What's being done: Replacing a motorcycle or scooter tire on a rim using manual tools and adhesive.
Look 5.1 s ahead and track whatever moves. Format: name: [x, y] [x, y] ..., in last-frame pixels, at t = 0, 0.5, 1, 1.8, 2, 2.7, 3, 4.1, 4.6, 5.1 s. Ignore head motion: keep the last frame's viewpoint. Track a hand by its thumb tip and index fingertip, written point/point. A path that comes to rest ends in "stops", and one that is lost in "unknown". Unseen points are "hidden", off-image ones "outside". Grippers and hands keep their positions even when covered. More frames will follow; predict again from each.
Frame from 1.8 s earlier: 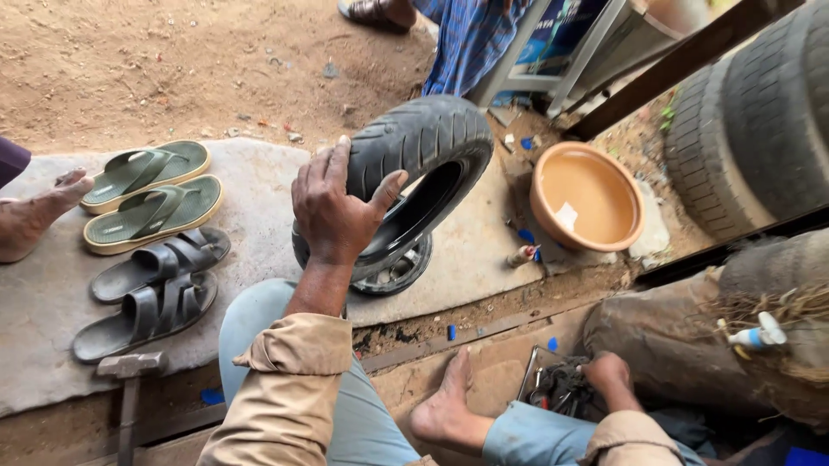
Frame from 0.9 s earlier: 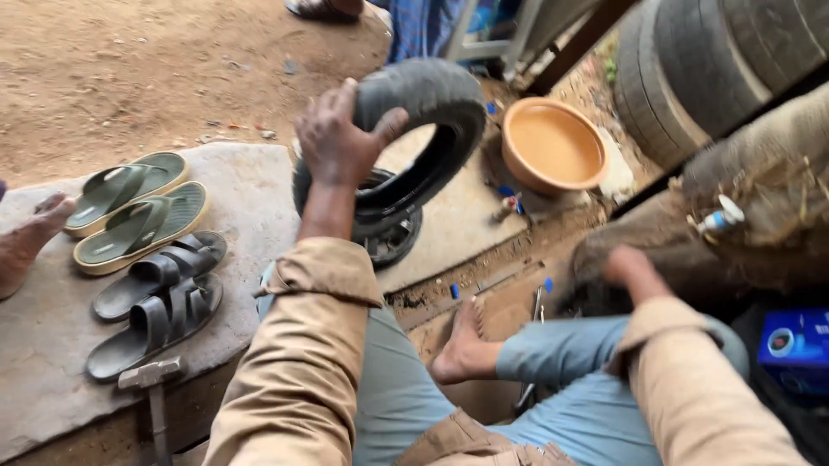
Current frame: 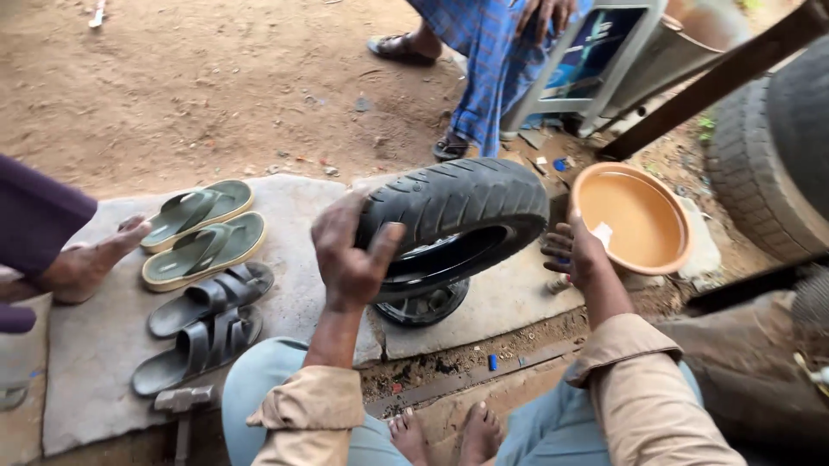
black scooter tire: [447, 227] [459, 298] [442, 269] [480, 236] [475, 238] [445, 239] [424, 243] [417, 256] stops
left hand: [399, 229]/[363, 192] [337, 273]/[361, 302] [332, 249]/[339, 240] [492, 325]/[432, 232] [481, 336]/[425, 242] [400, 312]/[359, 229] [360, 296]/[329, 235] [301, 254]/[313, 246] [296, 259]/[314, 248] [295, 257]/[316, 248]
right hand: [572, 212]/[555, 227] [550, 222]/[531, 243] [555, 221]/[531, 224] [536, 216]/[501, 210] [526, 218]/[500, 214] [539, 209]/[517, 205] [540, 204]/[524, 203] [544, 215]/[517, 216] [528, 217]/[508, 225] [532, 218]/[509, 223]

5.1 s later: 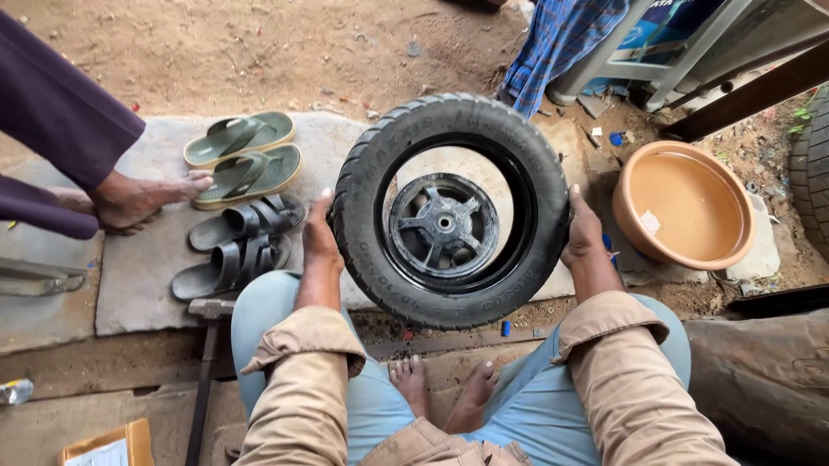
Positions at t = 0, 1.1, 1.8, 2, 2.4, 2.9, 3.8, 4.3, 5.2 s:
black scooter tire: [451, 211] [449, 205] [442, 212] [442, 212] [440, 212] [435, 210] [432, 211] [436, 210] [440, 199]
left hand: [325, 189]/[347, 184] [323, 184]/[347, 187] [325, 190]/[345, 186] [332, 189]/[343, 188] [365, 181]/[355, 191] [380, 189]/[341, 193] [395, 212]/[342, 181] [399, 209]/[347, 189] [402, 209]/[361, 205]
right hand: [575, 185]/[548, 187] [573, 185]/[546, 189] [567, 187]/[543, 193] [563, 187]/[540, 193] [544, 179]/[522, 188] [524, 181]/[506, 191] [514, 187]/[534, 194] [517, 187]/[527, 204] [514, 184]/[518, 192]

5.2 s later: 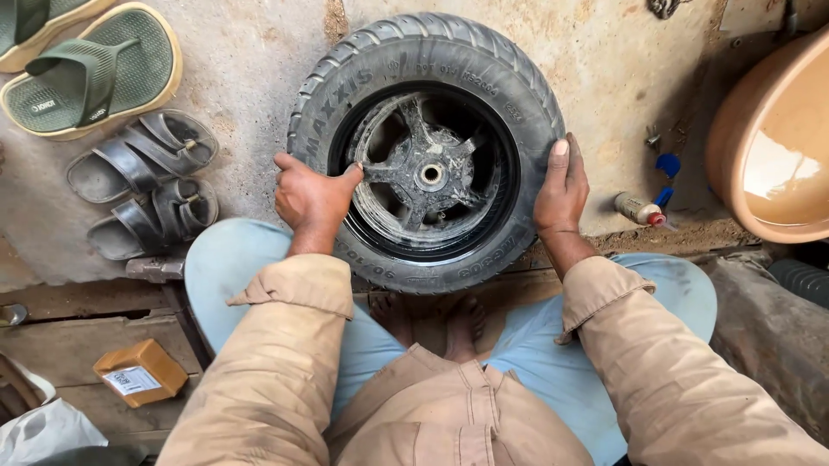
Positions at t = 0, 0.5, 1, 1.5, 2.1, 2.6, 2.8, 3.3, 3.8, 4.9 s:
black scooter tire: [425, 155] [426, 151] [423, 161] [423, 186] [433, 168] [431, 158] [428, 159] [427, 165] stops
five-spoke metal wheel rim: [430, 173] [429, 177] [423, 178] [429, 193] [429, 183] [429, 184] [430, 180] [431, 175] [428, 174] [429, 183]
left hand: [359, 168]/[290, 164] [359, 172]/[281, 164] [354, 173]/[290, 169] [374, 156]/[302, 96] [374, 140]/[307, 77] [373, 137]/[305, 82] [376, 135]/[307, 79] [360, 137]/[279, 95] [312, 131]/[286, 149] [365, 162]/[296, 122]
right hand: [561, 145]/[570, 134] [555, 148]/[568, 134] [550, 140]/[569, 128] [551, 222]/[547, 221] [577, 151]/[544, 161] [574, 153]/[547, 157] [572, 149]/[557, 156] [566, 144]/[575, 157] [574, 145]/[555, 159] [575, 139]/[544, 156]

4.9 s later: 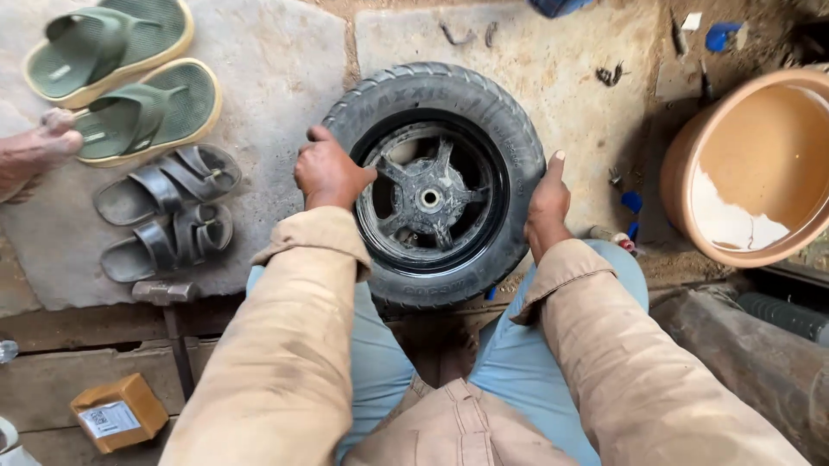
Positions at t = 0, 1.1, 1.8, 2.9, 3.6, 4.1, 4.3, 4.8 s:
left hand: [373, 177]/[310, 140] [374, 175]/[309, 151] [390, 154]/[335, 96] [342, 147]/[315, 181] [340, 250]/[355, 260] [336, 255]/[342, 266] [341, 263]/[343, 273] [336, 257]/[363, 275]
right hand: [562, 156]/[533, 174] [553, 147]/[540, 170] [566, 199]/[534, 209] [560, 194]/[534, 221] [566, 183]/[539, 207] [559, 190]/[546, 214] [566, 187]/[555, 205] [554, 178]/[545, 184]

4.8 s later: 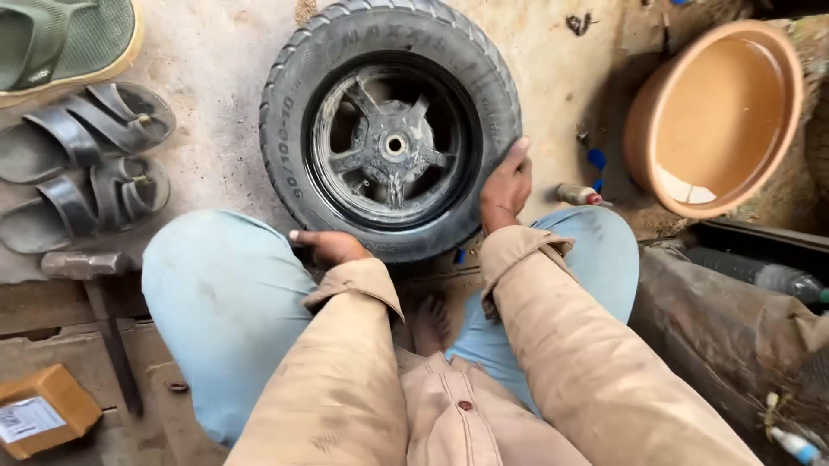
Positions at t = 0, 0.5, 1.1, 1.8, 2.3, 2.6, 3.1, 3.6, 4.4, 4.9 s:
black scooter tire: [391, 132] [392, 115] [393, 105] [392, 99] [391, 128] [389, 135] [390, 118] [390, 114] [347, 38] [374, 75]
five-spoke metal wheel rim: [394, 145] [392, 133] [402, 122] [402, 122] [392, 149] [392, 152] [393, 132] [402, 144] [390, 117] [390, 117]
metal tire lever: hidden hidden hidden hidden hidden hidden hidden hidden [482, 381] [459, 382]
left hand: [291, 226]/[322, 245] [291, 128]/[252, 152] [329, 136]/[251, 150] [330, 106]/[236, 26] [320, 132]/[232, 62] [318, 133]/[241, 89] [324, 121]/[248, 86] [332, 122]/[244, 68] [253, 65]/[243, 69] [270, 147]/[190, 96]
right hand: [526, 135]/[514, 144] [503, 189]/[492, 199] [527, 28]/[528, 46] [541, 71]/[518, 85] [537, 99]/[518, 106] [538, 89]/[518, 103] [519, 72]/[499, 102] [521, 63]/[522, 66] [561, 385]/[554, 378] [458, 356]/[471, 362]

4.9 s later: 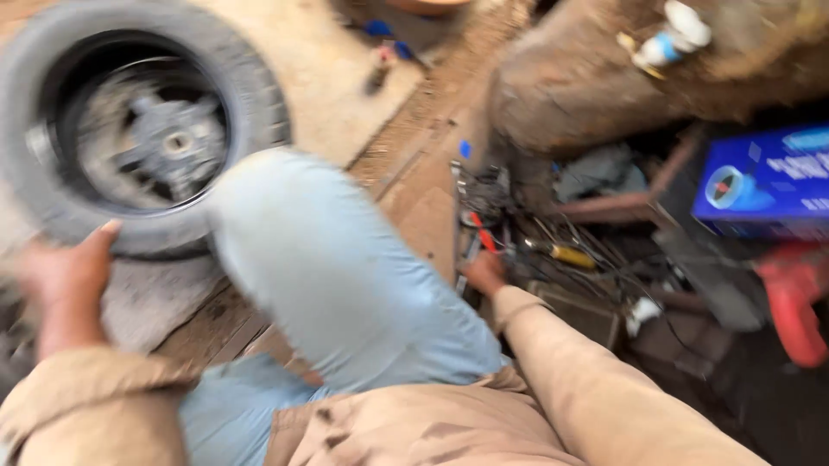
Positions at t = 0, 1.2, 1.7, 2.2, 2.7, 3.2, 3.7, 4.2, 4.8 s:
black scooter tire: [136, 127] [180, 152] [198, 156] [201, 145] [190, 127] [182, 131] stops
metal tire lever: [464, 274] outside [198, 36] [203, 40] [155, 26] [166, 75] [155, 86] [159, 96] [163, 104]
left hand: [114, 227]/[42, 243] [121, 146]/[18, 86] [142, 151]/[54, 115] [154, 148]/[74, 131] [147, 141]/[61, 126] stops
right hand: [456, 262]/[477, 260] [252, 29]/[287, 45] [242, 66]/[270, 58] [256, 72]/[272, 62] [203, 48]/[226, 40] [208, 109]/[227, 91] [203, 123]/[204, 111] [213, 133]/[212, 115] [222, 137]/[228, 134]

